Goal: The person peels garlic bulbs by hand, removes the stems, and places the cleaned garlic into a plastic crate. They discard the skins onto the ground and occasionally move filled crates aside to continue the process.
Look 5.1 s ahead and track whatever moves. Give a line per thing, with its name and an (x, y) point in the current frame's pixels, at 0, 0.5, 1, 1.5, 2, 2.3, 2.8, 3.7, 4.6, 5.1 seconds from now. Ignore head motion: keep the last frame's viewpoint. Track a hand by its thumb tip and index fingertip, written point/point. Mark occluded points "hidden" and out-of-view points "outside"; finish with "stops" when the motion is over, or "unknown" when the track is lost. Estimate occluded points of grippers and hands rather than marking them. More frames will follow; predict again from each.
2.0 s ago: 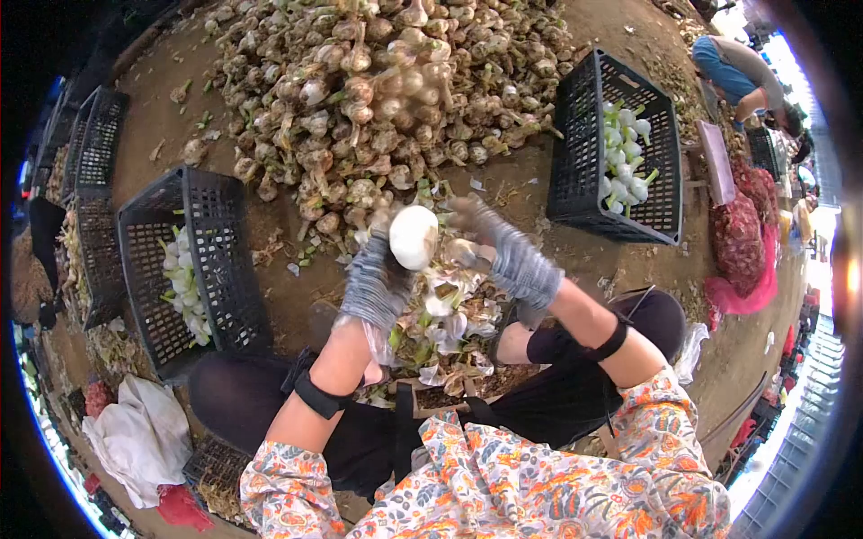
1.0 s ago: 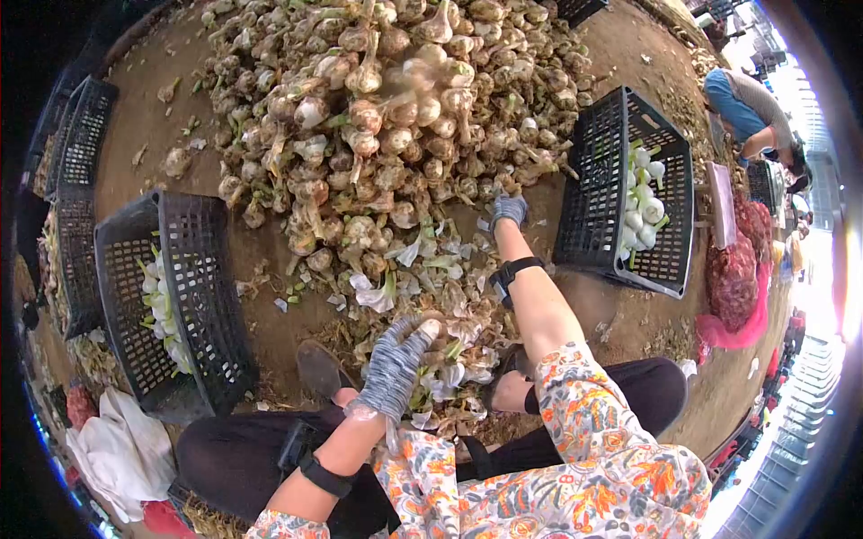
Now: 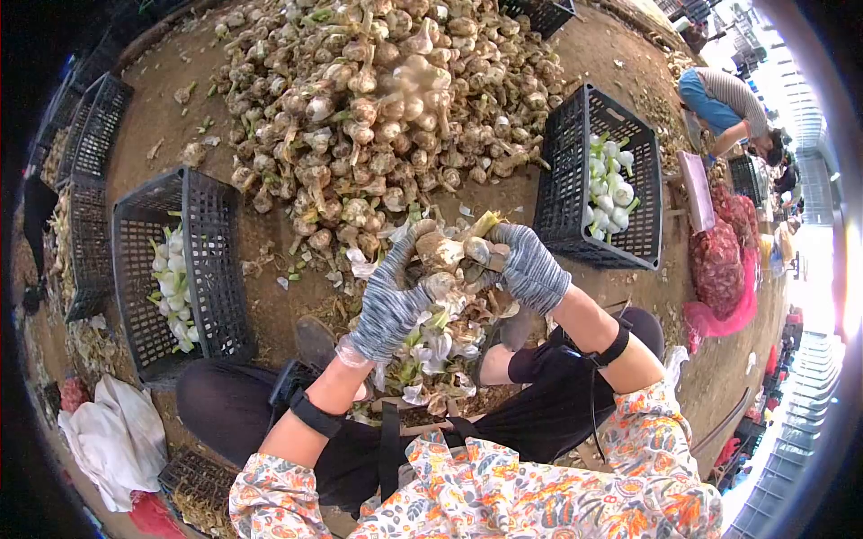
garlic bulb with green stem: (440, 251) (442, 246) (434, 252) (439, 260) (443, 278) (462, 286) (332, 262) hidden hidden hidden
small garlic bulb with thin stem: hidden hidden hidden hidden hidden hidden hidden (454, 193) (446, 274) (442, 269)
left hand: (450, 283)/(431, 227) (448, 268)/(431, 221) (409, 246)/(434, 240) (434, 252)/(412, 224) (436, 268)/(433, 257) (441, 281)/(450, 263) (318, 234)/(342, 230) (339, 225)/(346, 225) (464, 298)/(446, 250) (457, 279)/(446, 243)
right hand: (467, 247)/(465, 251) (472, 239)/(470, 231) (472, 257)/(466, 246) (476, 266)/(466, 242) (486, 243)/(471, 246) (464, 269)/(457, 277) (475, 309)/(458, 293) (452, 185)/(449, 183) (455, 269)/(455, 244) (467, 253)/(466, 243)

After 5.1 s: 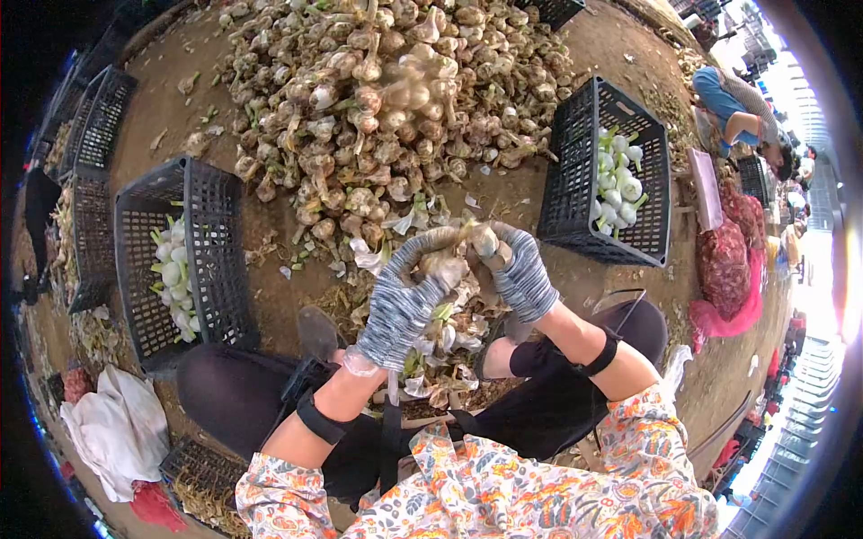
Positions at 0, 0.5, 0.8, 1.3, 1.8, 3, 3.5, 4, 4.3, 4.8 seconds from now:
small garlic bulb with thin stem: (445, 261) (445, 272) (442, 253) (457, 254) (448, 261) (454, 264) (461, 245) (465, 264) (467, 275) (468, 267)
left hand: (460, 272)/(450, 234) (465, 281)/(458, 257) (452, 260)/(446, 226) (472, 277)/(459, 227) (436, 250)/(464, 246) (462, 273)/(458, 245) (447, 254)/(439, 225) (449, 260)/(453, 247) (458, 269)/(464, 254) (458, 268)/(463, 245)
right hand: (470, 245)/(470, 235) (470, 253)/(467, 286) (476, 244)/(469, 258) (473, 241)/(472, 239) (474, 268)/(473, 242) (475, 258)/(473, 240) (482, 254)/(477, 242) (501, 239)/(495, 215) (479, 264)/(477, 259) (491, 254)/(487, 249)

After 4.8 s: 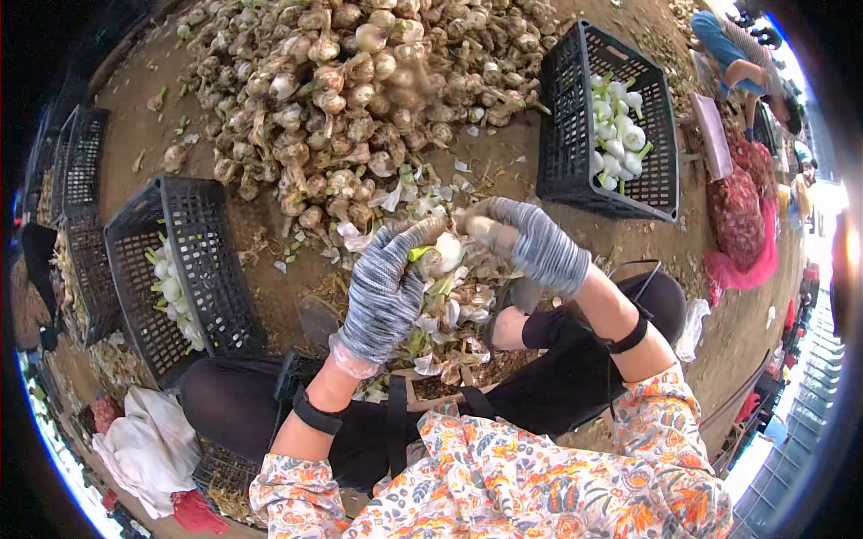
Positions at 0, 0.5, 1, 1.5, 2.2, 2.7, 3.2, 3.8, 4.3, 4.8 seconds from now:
small garlic bulb with thin stem: (445, 252) (425, 253) (435, 258) (425, 264) (357, 244) hidden hidden hidden hidden hidden
garlic bulb with green stem: hidden hidden hidden hidden hidden hidden (353, 180) (435, 262) (406, 251) (415, 246)
left hand: (433, 256)/(435, 229) (395, 239)/(403, 224) (417, 251)/(418, 234) (403, 251)/(409, 227) (332, 245)/(342, 234) (186, 257)/(198, 246) (331, 223)/(320, 207) (457, 308)/(426, 215) (356, 224)/(414, 219) (417, 245)/(405, 218)
right hand: (470, 234)/(469, 226) (463, 250)/(466, 224) (476, 227)/(479, 203) (476, 244)/(472, 231) (429, 241)/(435, 234) (395, 159)/(411, 144) (369, 189)/(368, 162) (484, 245)/(458, 213) (453, 257)/(446, 226) (446, 243)/(438, 221)

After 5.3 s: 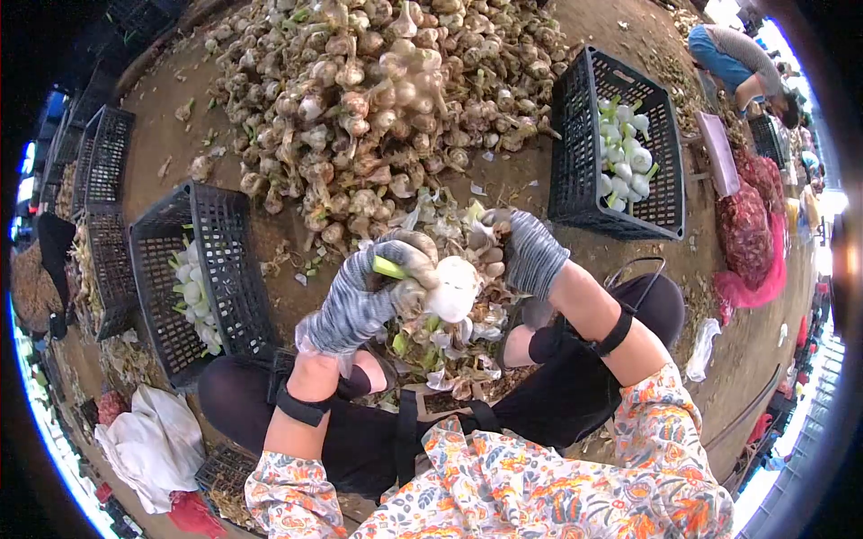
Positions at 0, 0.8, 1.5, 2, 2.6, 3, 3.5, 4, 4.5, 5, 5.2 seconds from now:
garlic bulb with green stem: (452, 287) (447, 269) (449, 263) (426, 257) (422, 250) (424, 250) (395, 233) (417, 274) (415, 282) (185, 272) hidden
left hand: (421, 287)/(422, 271) (432, 272)/(422, 234) (438, 269)/(430, 235) (399, 247)/(411, 223) (386, 248)/(395, 240) (392, 249)/(398, 247) (357, 233)/(369, 229) (394, 247)/(388, 251) (393, 249)/(389, 253) (172, 288)/(185, 275) (154, 290)/(168, 272)
right hand: (480, 221)/(478, 239) (469, 250)/(463, 243) (464, 268)/(465, 249) (474, 282)/(463, 252) (456, 226)/(455, 235) (452, 230)/(445, 236) (460, 281)/(460, 270) (436, 258)/(439, 263) (450, 301)/(436, 291) (469, 280)/(465, 272) (426, 227)/(421, 207)

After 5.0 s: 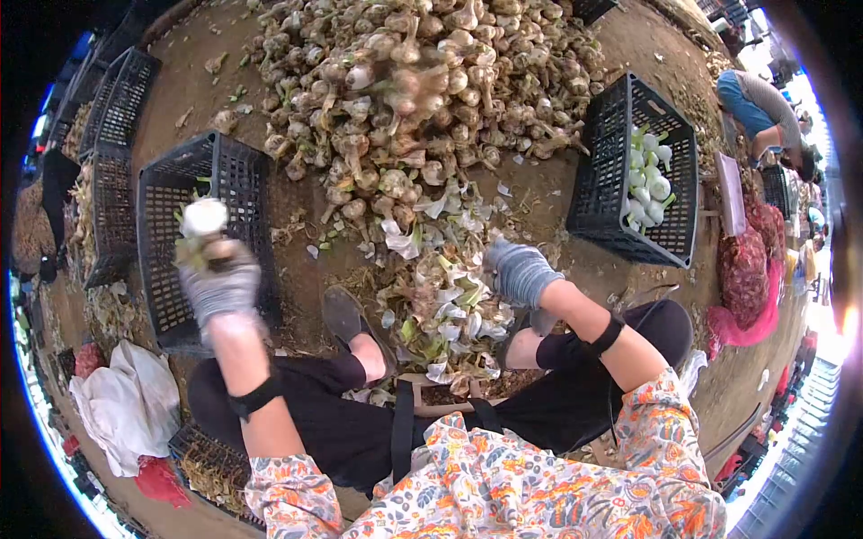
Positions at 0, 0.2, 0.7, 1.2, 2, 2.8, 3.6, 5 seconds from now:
garlic bulb with long stem: hidden hidden (400, 168) (505, 243) (469, 248) (499, 256) (449, 224) hidden
left hand: (187, 233)/(205, 222) (169, 231)/(188, 213) (393, 215)/(367, 188) (519, 275)/(493, 218) (449, 207)/(473, 230) (491, 247)/(491, 227) (423, 208)/(426, 206) (399, 209)/(373, 177)
right hand: (497, 274)/(494, 265) (461, 215)/(459, 195) (430, 168)/(430, 163) (526, 230)/(514, 213) (509, 272)/(504, 246) (542, 221)/(526, 218) (544, 292)/(528, 269) (423, 156)/(413, 153)

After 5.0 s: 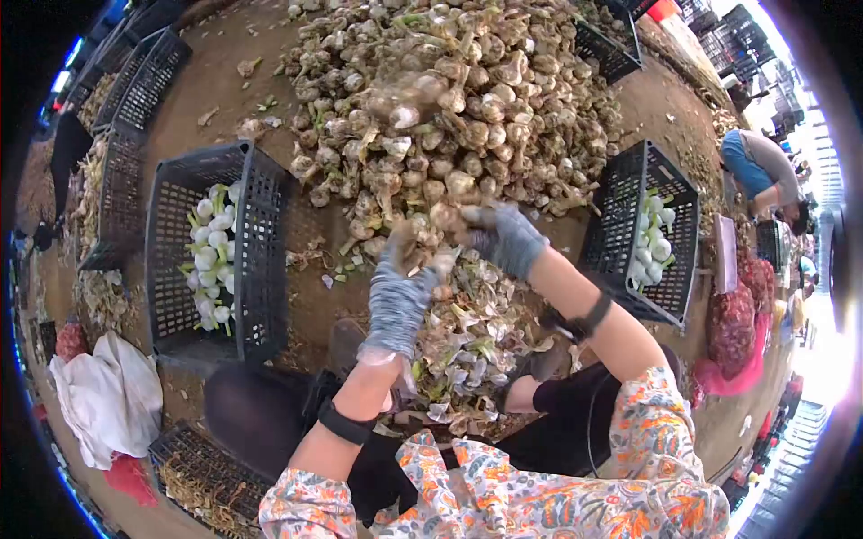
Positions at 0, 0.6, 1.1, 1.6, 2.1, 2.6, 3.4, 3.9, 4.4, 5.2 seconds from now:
pink-streaked garlic bulb: (446, 217) (525, 291) (531, 293) (526, 291) (536, 297) (538, 294) (531, 289) (527, 293) (530, 286) (510, 290)
left hand: (444, 258)/(419, 223) (524, 307)/(522, 274) (521, 302)/(533, 280) (536, 311)/(520, 269) (546, 322)/(535, 276) (549, 318)/(534, 274) (531, 304)/(534, 271) (510, 292)/(525, 283) (541, 304)/(528, 265) (527, 292)/(503, 257)
right hand: (472, 211)/(458, 204) (548, 283)/(534, 275) (554, 279)/(541, 272) (552, 279)/(538, 270) (566, 289)/(553, 281) (561, 288)/(552, 271) (552, 285)/(548, 272) (549, 291)/(548, 269) (547, 289)/(549, 261) (529, 296)/(528, 280)

